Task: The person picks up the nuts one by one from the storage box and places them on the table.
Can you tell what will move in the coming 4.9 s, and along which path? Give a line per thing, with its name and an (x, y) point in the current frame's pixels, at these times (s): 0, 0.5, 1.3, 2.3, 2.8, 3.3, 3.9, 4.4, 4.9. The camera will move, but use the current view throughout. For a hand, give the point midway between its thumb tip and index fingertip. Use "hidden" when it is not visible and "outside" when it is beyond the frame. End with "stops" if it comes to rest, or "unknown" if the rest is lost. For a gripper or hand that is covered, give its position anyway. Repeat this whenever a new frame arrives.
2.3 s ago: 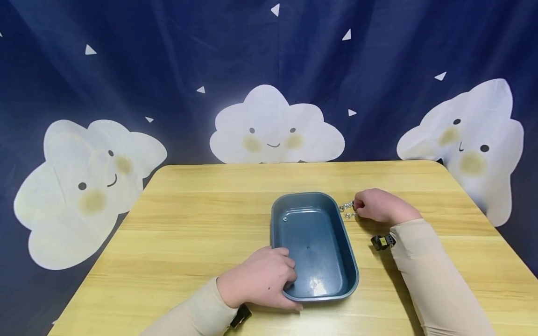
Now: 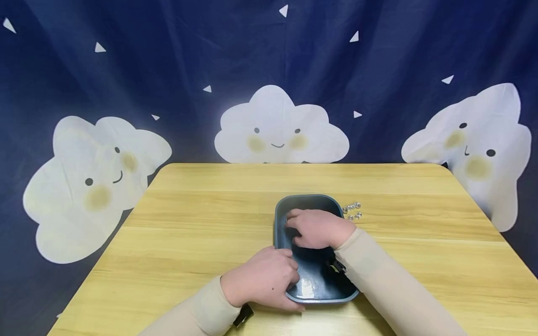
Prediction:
right hand: (289, 233) (293, 236) (300, 243) (303, 234) (312, 224) (340, 209) (361, 206) stops

